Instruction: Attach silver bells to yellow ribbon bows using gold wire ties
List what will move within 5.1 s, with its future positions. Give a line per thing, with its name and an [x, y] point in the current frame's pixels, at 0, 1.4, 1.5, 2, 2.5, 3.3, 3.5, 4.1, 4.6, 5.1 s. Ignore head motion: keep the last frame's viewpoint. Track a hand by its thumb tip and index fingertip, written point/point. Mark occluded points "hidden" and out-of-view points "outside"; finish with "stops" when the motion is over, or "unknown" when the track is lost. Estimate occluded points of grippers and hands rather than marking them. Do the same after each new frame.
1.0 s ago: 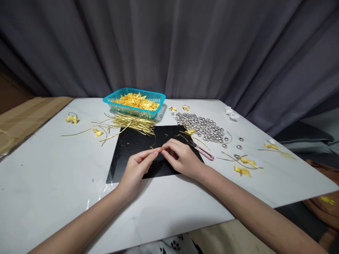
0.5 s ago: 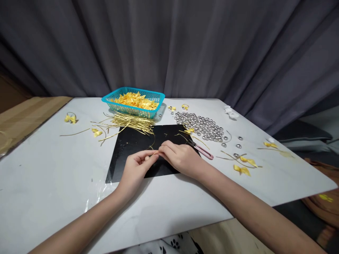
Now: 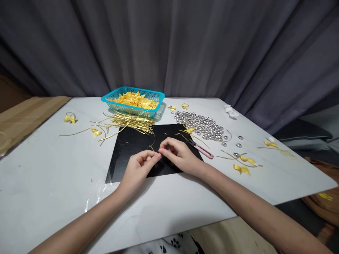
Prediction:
left hand: [162, 155]/[161, 159] [158, 151]/[154, 151] [157, 151]/[154, 152] [158, 152]/[157, 152] [159, 152]/[157, 154] [158, 149]/[159, 154] stops

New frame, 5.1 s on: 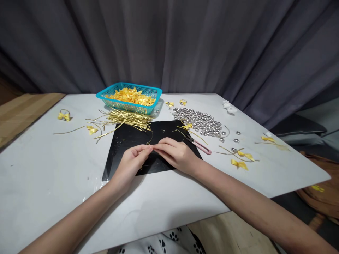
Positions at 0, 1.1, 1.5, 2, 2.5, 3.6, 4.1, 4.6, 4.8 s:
left hand: [157, 146]/[156, 152] [157, 146]/[156, 153] [158, 148]/[158, 154] [155, 147]/[154, 153] [143, 145]/[141, 152] [135, 151]/[136, 155] [133, 150]/[136, 154] [128, 147]/[131, 150] [127, 147]/[130, 149]
right hand: [158, 151]/[152, 150] [160, 137]/[163, 140] [167, 129]/[167, 133] [163, 135]/[167, 139] [171, 128]/[174, 131] [178, 129]/[179, 133] [132, 95]/[134, 94] [134, 95]/[137, 93] [136, 90]/[139, 89]

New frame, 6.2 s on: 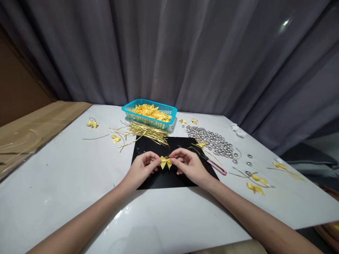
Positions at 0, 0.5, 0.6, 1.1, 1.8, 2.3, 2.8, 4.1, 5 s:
yellow ribbon bow: [166, 162] [169, 156] [168, 158] [167, 165] [167, 170] [168, 170] [169, 161] [147, 145] [154, 155]
thin metal needle: hidden hidden hidden hidden hidden hidden hidden [154, 161] [165, 220]
left hand: [164, 159]/[161, 162] [171, 165]/[168, 160] [170, 164]/[169, 160] [167, 160]/[165, 160] [164, 165]/[163, 170] [164, 167]/[164, 172] [164, 161]/[164, 165] [148, 147]/[142, 143] [156, 160]/[155, 155]
right hand: [168, 159]/[169, 159] [169, 161]/[170, 161] [169, 161]/[168, 161] [170, 161]/[171, 162] [172, 164]/[174, 169] [171, 166]/[173, 169] [163, 164]/[169, 173] [160, 169]/[158, 159] outside/[165, 223]

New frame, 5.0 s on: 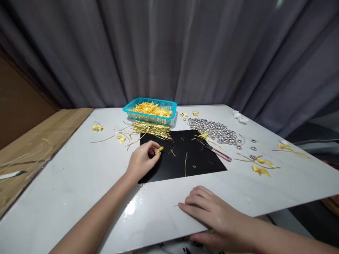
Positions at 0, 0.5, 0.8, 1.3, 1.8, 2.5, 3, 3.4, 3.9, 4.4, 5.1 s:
gold wire tie: [185, 164] [185, 164] [185, 164] [185, 164] [189, 169] [177, 169] [176, 171] [176, 170] hidden hidden hidden
yellow ribbon bow: [159, 150] [165, 158] [165, 158] [165, 162] [165, 157] [168, 153] [167, 155] [167, 155] [168, 155] [166, 158] [168, 154]
thin metal needle: [177, 206] [182, 212] [184, 210] [177, 178] [171, 147] hidden hidden hidden hidden hidden hidden
left hand: [162, 154]/[160, 150] [165, 159]/[168, 154] [164, 159]/[168, 154] [165, 158]/[167, 158] [168, 154]/[165, 147] [169, 155]/[165, 153] [169, 155]/[166, 153] [170, 156]/[167, 154] [171, 155]/[167, 154] [172, 157]/[170, 156] [171, 154]/[165, 152]
right hand: [191, 240]/[177, 209] [200, 231]/[183, 212] [202, 229]/[184, 214] [202, 233]/[197, 239] [182, 151]/[181, 150] [176, 153]/[171, 153] [175, 155]/[170, 157] [174, 156]/[170, 156] [175, 159]/[171, 160] [175, 161]/[168, 159] [174, 158]/[170, 157]

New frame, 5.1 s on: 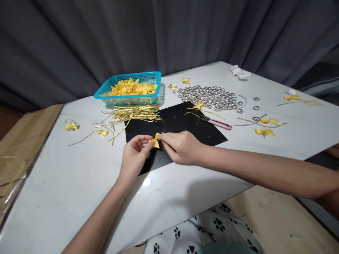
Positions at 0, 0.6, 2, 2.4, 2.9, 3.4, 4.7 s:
left hand: [159, 140]/[153, 138] [160, 139]/[158, 141] [160, 140]/[156, 138] [160, 139]/[156, 140] [164, 142]/[160, 143] [164, 141]/[159, 143] [160, 139]/[157, 140]
right hand: [164, 143]/[160, 142] [166, 138]/[162, 139] [167, 140]/[164, 140] [166, 135]/[162, 134] [169, 142]/[163, 142] [169, 143]/[163, 143] [168, 145]/[162, 143]

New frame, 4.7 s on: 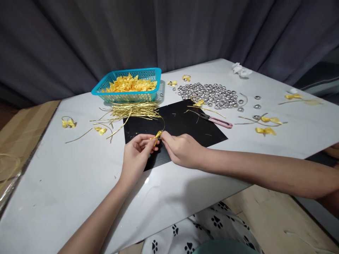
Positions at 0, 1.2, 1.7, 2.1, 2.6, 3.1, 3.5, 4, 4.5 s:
yellow ribbon bow: [158, 135] [161, 141] [160, 138] [162, 139] [161, 146] [161, 148] [154, 138] [160, 143] [165, 140]
left hand: [159, 137]/[156, 138] [161, 140]/[159, 142] [160, 140]/[158, 140] [160, 150]/[167, 147] [166, 160]/[174, 154] [164, 162]/[177, 158] [154, 143]/[156, 139] [157, 138]/[156, 137] [162, 141]/[162, 141]
right hand: [167, 143]/[161, 141] [168, 147]/[169, 153] [169, 146]/[172, 154] [167, 145]/[163, 150] [168, 155]/[164, 157] [169, 155]/[166, 159] [164, 143]/[163, 144] [159, 140]/[160, 142] [161, 133]/[165, 135]

